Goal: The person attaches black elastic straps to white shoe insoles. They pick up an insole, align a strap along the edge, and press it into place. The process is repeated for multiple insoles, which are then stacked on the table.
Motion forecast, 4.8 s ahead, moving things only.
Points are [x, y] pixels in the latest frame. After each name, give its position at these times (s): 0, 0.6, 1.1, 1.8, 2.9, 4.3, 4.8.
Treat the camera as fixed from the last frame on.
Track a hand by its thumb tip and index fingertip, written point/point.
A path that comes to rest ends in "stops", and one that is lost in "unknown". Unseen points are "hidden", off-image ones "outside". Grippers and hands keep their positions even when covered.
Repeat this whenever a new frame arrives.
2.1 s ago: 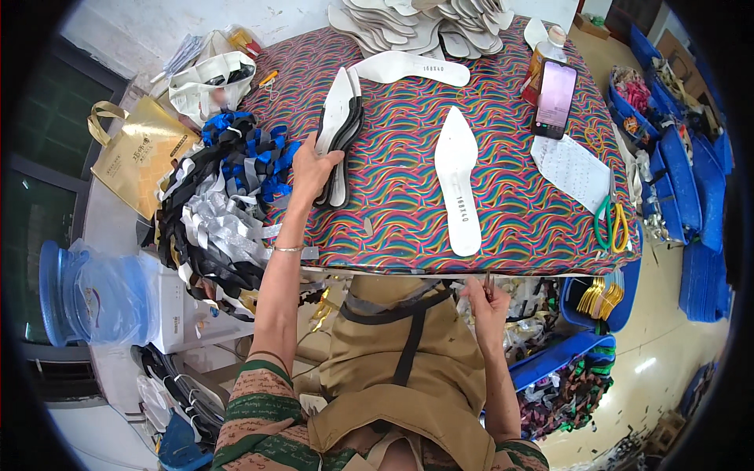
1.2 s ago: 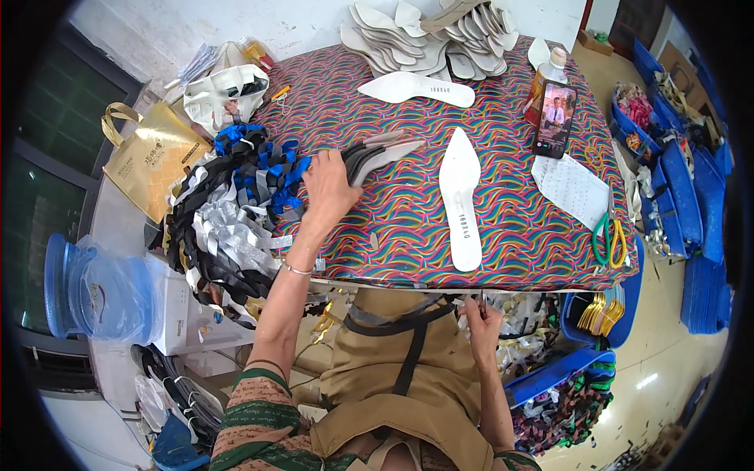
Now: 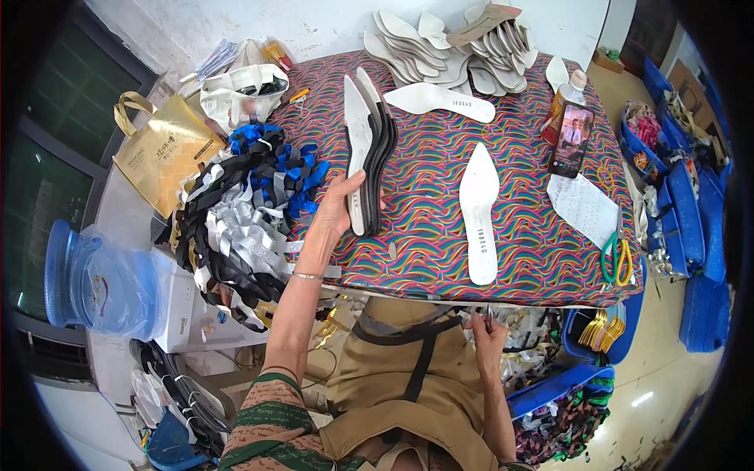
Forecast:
black elastic strap: hidden hidden hidden [432, 329] [501, 342] [504, 338] [530, 340]
small metal thread snips: [488, 319] [487, 322] [483, 323] [464, 316] hidden hidden hidden
left hand: [360, 172]/[374, 176] [374, 176]/[344, 158] [365, 178]/[350, 160] [405, 336]/[410, 327] [464, 343]/[474, 322] [380, 331]/[378, 339] [311, 318]/[313, 325]
right hand: [476, 318]/[470, 328] [478, 318]/[472, 329] [474, 322]/[471, 331] [464, 323]/[460, 309] [551, 346]/[552, 335] [614, 342]/[613, 341] [672, 363]/[671, 364]

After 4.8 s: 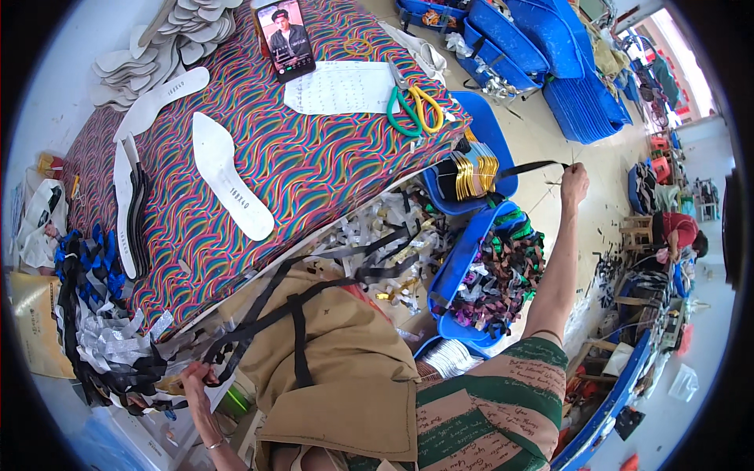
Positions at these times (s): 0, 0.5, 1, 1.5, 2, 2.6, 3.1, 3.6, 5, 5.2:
white pointed insole: [226, 177] [226, 177] [226, 177] [226, 177] [226, 177] [226, 177] [226, 177] [210, 223] [250, 285] [247, 274]
black elastic strap: [377, 245] [462, 218] [361, 266] [286, 256] [281, 218] [299, 187] [297, 192] [288, 182] [271, 260] [266, 249]
small metal thread snips: hidden [519, 189] [452, 225] hidden hidden [313, 149] [313, 153] [320, 163] [310, 212] [305, 215]
left hand: [205, 363]/[211, 368] [288, 312]/[283, 287] [326, 291]/[327, 288] [275, 282]/[277, 273] [221, 199]/[226, 188] [167, 87]/[175, 90] [189, 105]/[191, 118] [194, 195]/[206, 188] [249, 273]/[254, 259] [243, 255]/[248, 241]
right hand: [570, 166]/[570, 167] [492, 195]/[492, 189] [427, 231]/[421, 222] [321, 276]/[310, 260] [282, 212]/[282, 208] [292, 166]/[293, 163] [291, 163]/[291, 159] [292, 175]/[285, 173] [270, 249]/[270, 245] [269, 234]/[264, 225]

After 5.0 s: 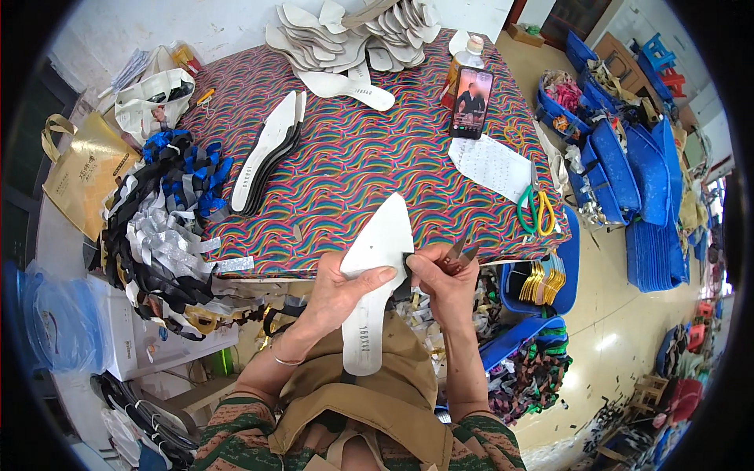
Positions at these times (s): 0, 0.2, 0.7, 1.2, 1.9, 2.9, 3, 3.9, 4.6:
white pointed insole: [373, 280] [376, 271] [380, 269] [381, 252] [384, 232] [401, 248] [399, 246] [336, 201] [325, 224]
black elastic strap: [408, 271] [407, 261] [409, 258] [406, 242] [406, 238] [423, 253] [415, 258] [381, 262] [385, 258]
small metal thread snips: [459, 252] [453, 252] [419, 287] hidden hidden [451, 252] [453, 251] hidden hidden
left hand: [391, 271]/[395, 263] [393, 256]/[397, 246] [395, 252]/[397, 242] [392, 237]/[397, 230] [383, 233]/[400, 235] [411, 276]/[417, 249] [410, 275]/[416, 251] [358, 205]/[367, 195] [373, 245]/[375, 239]
right hand: [412, 262]/[414, 259] [417, 251]/[415, 242] [396, 286]/[391, 281] [396, 271]/[396, 283] [390, 271]/[396, 276] [412, 259]/[418, 266] [426, 253]/[430, 259] [402, 312]/[398, 296] [399, 293]/[401, 287]

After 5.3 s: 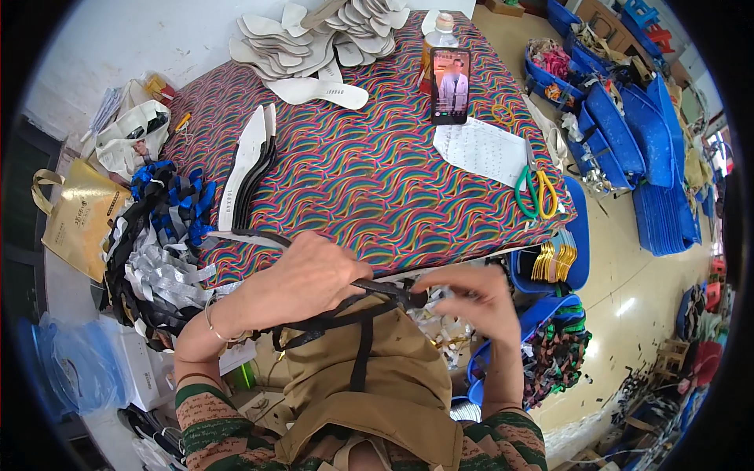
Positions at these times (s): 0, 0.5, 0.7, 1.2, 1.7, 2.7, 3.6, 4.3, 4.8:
white pointed insole: [309, 259] [296, 273] [355, 299] [369, 306] [361, 291] [346, 250] [332, 241] [334, 243] [346, 257]
black elastic strap: [383, 290] [388, 288] [415, 287] [373, 243] [354, 216] [337, 213] [359, 243] [397, 250] [376, 241]
left hand: [348, 298]/[360, 276] [322, 294]/[340, 275] [373, 313]/[371, 299] [392, 275]/[407, 258] [357, 244]/[379, 238] [371, 236]/[385, 225] [350, 216]/[358, 212] [338, 203]/[344, 206] [338, 215]/[343, 218]
right hand: [435, 308]/[425, 284] [429, 290]/[430, 280] [464, 282]/[469, 267] [404, 302]/[406, 295] [393, 310]/[393, 303] [405, 297]/[400, 271] [407, 299]/[405, 272] [480, 257]/[479, 253] [403, 277]/[384, 278]

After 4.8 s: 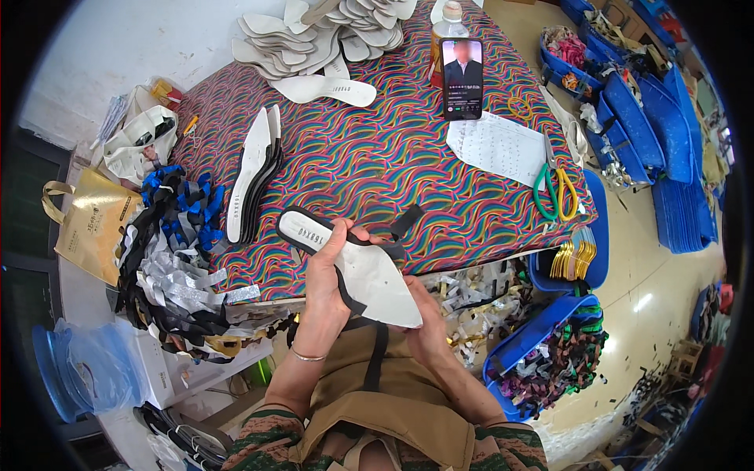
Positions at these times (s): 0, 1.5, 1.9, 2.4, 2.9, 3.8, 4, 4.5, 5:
white pointed insole: [351, 266] [351, 297] [358, 300] [390, 331] [381, 333] [375, 316] [375, 317] [368, 323] [241, 155]
black elastic strap: [383, 247] [342, 256] [363, 260] [408, 272] [404, 274] [402, 292] [398, 299] [392, 314] [255, 157]
small metal thread snips: hidden hidden hidden hidden [428, 291] [444, 255] hidden hidden hidden
left hand: [341, 223]/[347, 225] [382, 293]/[395, 284] [390, 309]/[401, 291] [413, 343]/[422, 336] [408, 343]/[412, 329] [364, 290]/[417, 304] [363, 278]/[410, 297] [361, 279]/[389, 274] [229, 187]/[233, 173]
right hand: [412, 284]/[393, 284] [391, 308]/[412, 319] [411, 307]/[417, 315] [397, 286]/[417, 297] [400, 297]/[397, 289] [412, 256]/[412, 264] [403, 267]/[403, 278] [422, 250]/[417, 265] [389, 259]/[393, 255]

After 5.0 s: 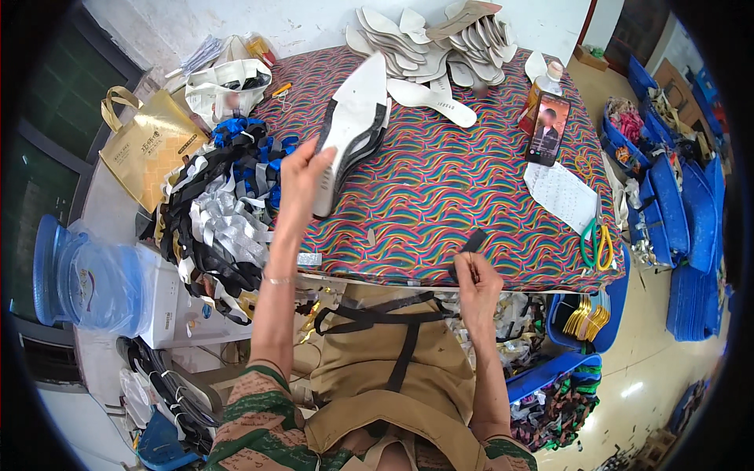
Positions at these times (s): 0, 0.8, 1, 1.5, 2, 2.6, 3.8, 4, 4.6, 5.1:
stack of black-edged insoles: [363, 148] [339, 157] [338, 151] [339, 159] [337, 167] stops
white pointed insole: [349, 130] [329, 149] [327, 139] [334, 146] [332, 157] stops
black elastic strap: [377, 314] [377, 314] [377, 314] [377, 314] [365, 317] [387, 327] [351, 315] [349, 314] [382, 305] [388, 295]
grey-backed elastic strap: hidden hidden hidden [356, 326] [356, 326] hidden [350, 354] [375, 347] stops
short black strap offcut: [470, 247] [550, 299] hidden hidden hidden hidden hidden hidden hidden hidden
small metal thread snips: hidden hidden hidden hidden [412, 307] [468, 331] hidden hidden [517, 299] hidden
left hand: [333, 153]/[337, 142] [333, 187]/[329, 166] [333, 181]/[323, 156] [327, 192]/[309, 165] [333, 316]/[320, 300] [373, 322]/[378, 319] [293, 356]/[303, 358] [297, 340]/[284, 339] [299, 305]/[306, 287] [320, 277]/[337, 257]
right hand: [457, 261]/[460, 259] [552, 310]/[557, 299] [555, 332]/[564, 319] [428, 321]/[427, 313] [399, 310]/[403, 307] [440, 326]/[443, 319] [380, 320]/[381, 308] [381, 316]/[383, 306] [497, 309]/[497, 302] [557, 312]/[559, 306]

